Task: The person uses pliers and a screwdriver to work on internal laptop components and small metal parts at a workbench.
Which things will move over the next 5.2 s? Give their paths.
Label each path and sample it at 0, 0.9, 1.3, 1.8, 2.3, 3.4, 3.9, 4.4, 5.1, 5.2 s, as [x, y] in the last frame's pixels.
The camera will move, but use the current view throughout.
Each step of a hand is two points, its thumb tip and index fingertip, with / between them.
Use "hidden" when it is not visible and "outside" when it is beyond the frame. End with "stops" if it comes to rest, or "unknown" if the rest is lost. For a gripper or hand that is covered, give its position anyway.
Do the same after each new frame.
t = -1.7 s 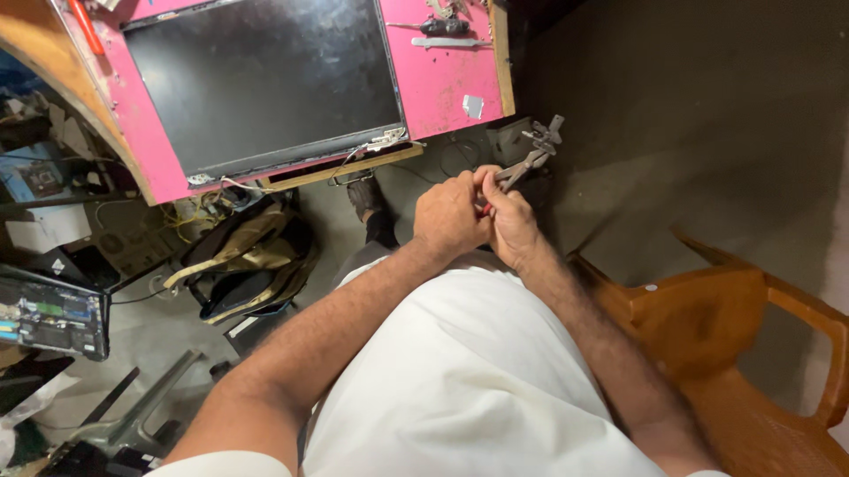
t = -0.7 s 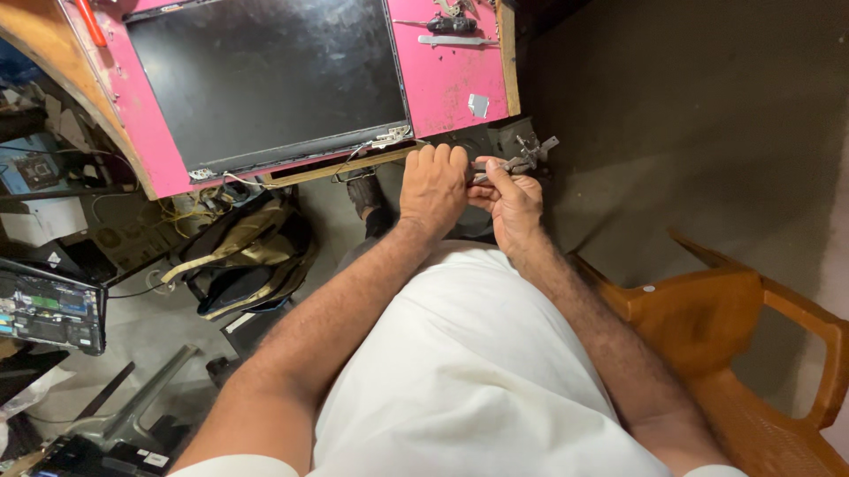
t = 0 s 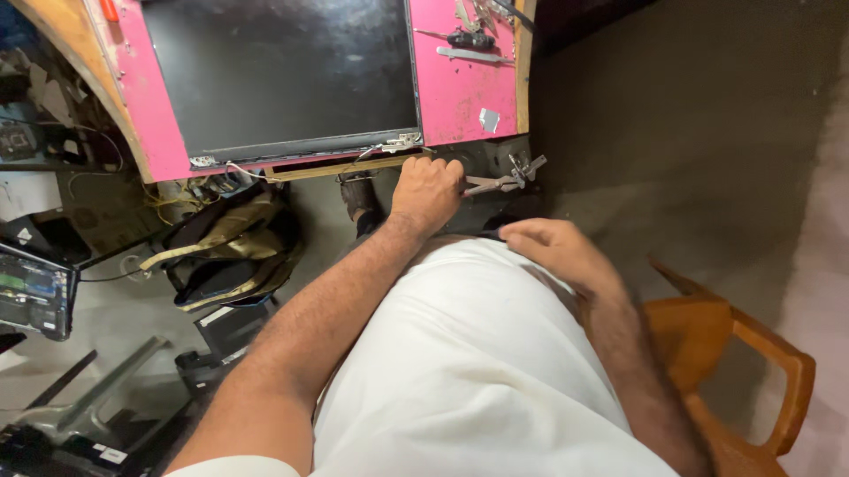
red-handled pliers: [491, 184] [503, 176] [497, 164] [491, 141] [463, 155] [477, 159] [478, 157] [479, 157] [478, 151] [479, 148]
metal laptop hinge: [525, 170] [535, 159] [524, 156] [523, 112] [486, 125] [501, 124] [499, 126] [499, 129] [489, 123] [489, 125]
black-handled screwdriver: [463, 38] [463, 49] [450, 55] [606, 84] [543, 138] [508, 133] [499, 132] [480, 136] [485, 125] [482, 127]
left hand: [464, 191]/[453, 184] [475, 178]/[466, 179] [477, 170]/[465, 168] [465, 143]/[459, 145] [440, 166]/[437, 172] [449, 168]/[447, 172] [448, 165]/[447, 170] stops
right hand: [512, 239]/[504, 234] [484, 54]/[473, 35] [468, 59]/[463, 45] [620, 87]/[613, 75] [542, 142]/[541, 134] [514, 130]/[519, 126] [502, 124]/[518, 123] [511, 131]/[498, 130] [507, 126]/[506, 123] [502, 126]/[503, 122]

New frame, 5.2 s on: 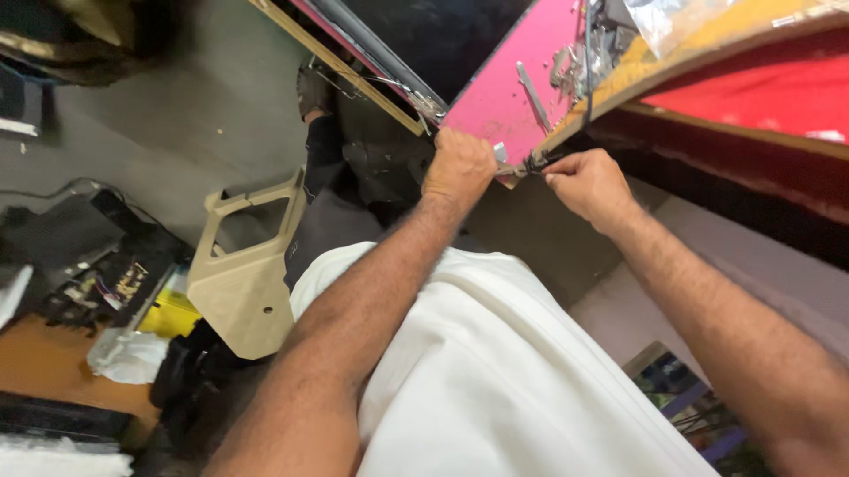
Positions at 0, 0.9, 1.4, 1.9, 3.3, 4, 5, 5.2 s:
black-handled screwdriver: [547, 168] [544, 165] [547, 163] [545, 171] [559, 179] [560, 175] stops
right hand: [550, 176]/[547, 171] [555, 176]/[546, 171] [564, 186]/[547, 168] [555, 181]/[549, 185] [572, 170]/[575, 168] [560, 182]/[558, 167] [567, 174]/[568, 159] [564, 175]/[567, 159]

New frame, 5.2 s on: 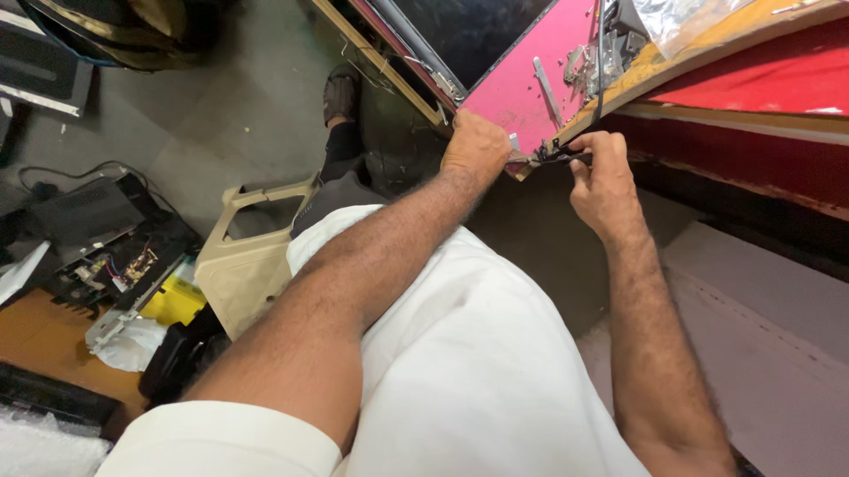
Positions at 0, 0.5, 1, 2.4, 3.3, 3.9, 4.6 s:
black-handled screwdriver: [576, 155] [576, 165] [581, 158] [587, 161] [589, 161] [591, 163] [598, 191]
right hand: [576, 159]/[580, 143] [579, 174]/[574, 161] [580, 164]/[587, 143] [579, 164]/[587, 146] [582, 167]/[595, 145] [584, 159]/[594, 149] [591, 175]/[600, 170]

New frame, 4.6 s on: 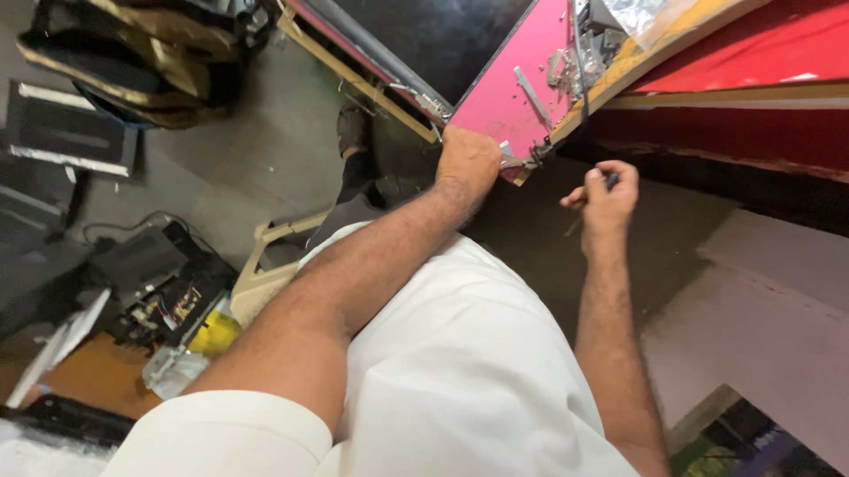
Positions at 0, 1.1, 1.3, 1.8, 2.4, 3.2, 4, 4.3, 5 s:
red-handled pliers: [512, 163] [422, 169] [319, 171] [279, 189] [294, 182] [461, 174] [460, 203] [480, 181] [488, 92]
metal laptop hinge: [539, 152] [549, 155] [549, 154] [544, 149] [544, 153] [559, 228] [562, 252] [550, 244] [543, 242]
black-handled screwdriver: [604, 187] [561, 182] [560, 184] [568, 196] [565, 154] [588, 233] [592, 271] [582, 267] [561, 271]
left hand: [484, 155]/[482, 157] [395, 183]/[384, 181] [303, 192]/[291, 193] [257, 224]/[247, 213] [274, 207]/[268, 199] [450, 207]/[430, 191] [457, 225]/[433, 229] [470, 231]/[438, 206] [468, 149]/[443, 87]
right hand: [593, 172]/[603, 165] [548, 170]/[554, 170] [545, 170]/[551, 171] [552, 179]/[563, 178] [549, 157]/[567, 141] [557, 226]/[575, 226] [564, 254]/[580, 259] [561, 247]/[573, 253] [545, 243]/[560, 252]

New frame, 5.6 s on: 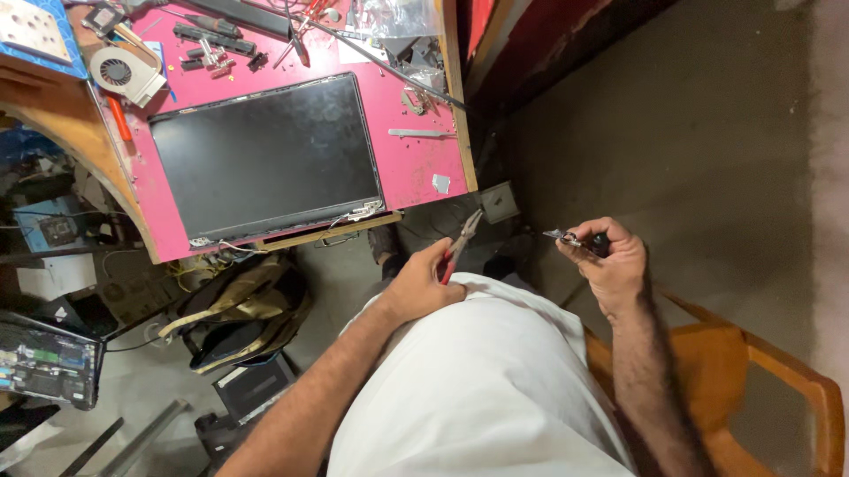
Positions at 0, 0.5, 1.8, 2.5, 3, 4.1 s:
red-handled pliers: [460, 242] [477, 249] [496, 267] [491, 261] [489, 256] [478, 255]
metal laptop hinge: [568, 238] [560, 239] [548, 256] [537, 255] [535, 246] [522, 250]
black-handled screwdriver: [597, 245] [596, 242] [587, 258] [580, 263] [581, 260] [571, 261]
left hand: [459, 290]/[445, 272] [438, 283]/[447, 256] [446, 312]/[469, 287] [448, 295]/[459, 283] [468, 285]/[460, 259] [468, 283]/[471, 251]
right hand: [563, 243]/[575, 239] [560, 242]/[573, 236] [548, 253]/[561, 251] [544, 249]/[557, 249] [545, 243]/[554, 245] [534, 251]/[540, 247]

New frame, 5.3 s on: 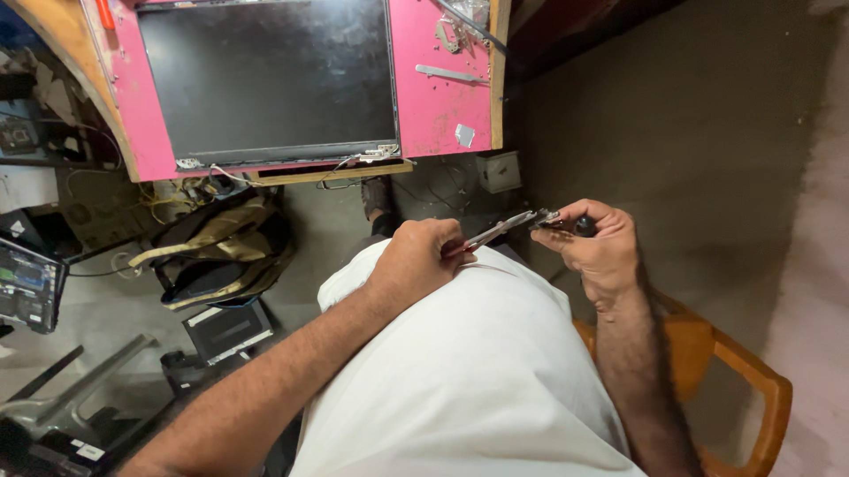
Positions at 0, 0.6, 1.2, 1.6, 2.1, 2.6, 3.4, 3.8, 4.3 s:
red-handled pliers: [488, 235] [487, 236] [479, 230] [474, 219] [464, 212] [454, 196] [425, 204] [422, 214] [433, 216]
metal laptop hinge: [549, 219] [548, 216] [536, 204] [533, 186] [534, 178] [517, 168] [496, 175] stops
black-handled screwdriver: [584, 227] [584, 223] [571, 209] [564, 190] [565, 169] [547, 160] [519, 158] stops
left hand: [472, 260]/[458, 250] [470, 260]/[457, 251] [465, 254]/[448, 253] [457, 258]/[446, 252] [442, 256]/[438, 242] [443, 255]/[429, 229] [397, 246]/[393, 229] [395, 246]/[389, 231] [406, 267]/[401, 249]
right hand: [543, 235]/[556, 223] [547, 231]/[560, 225] [537, 220]/[545, 211] [539, 202]/[546, 193] [539, 188]/[546, 176] [519, 180]/[527, 169] [492, 181]/[497, 170] [502, 188]/[501, 173] [502, 190]/[507, 176]

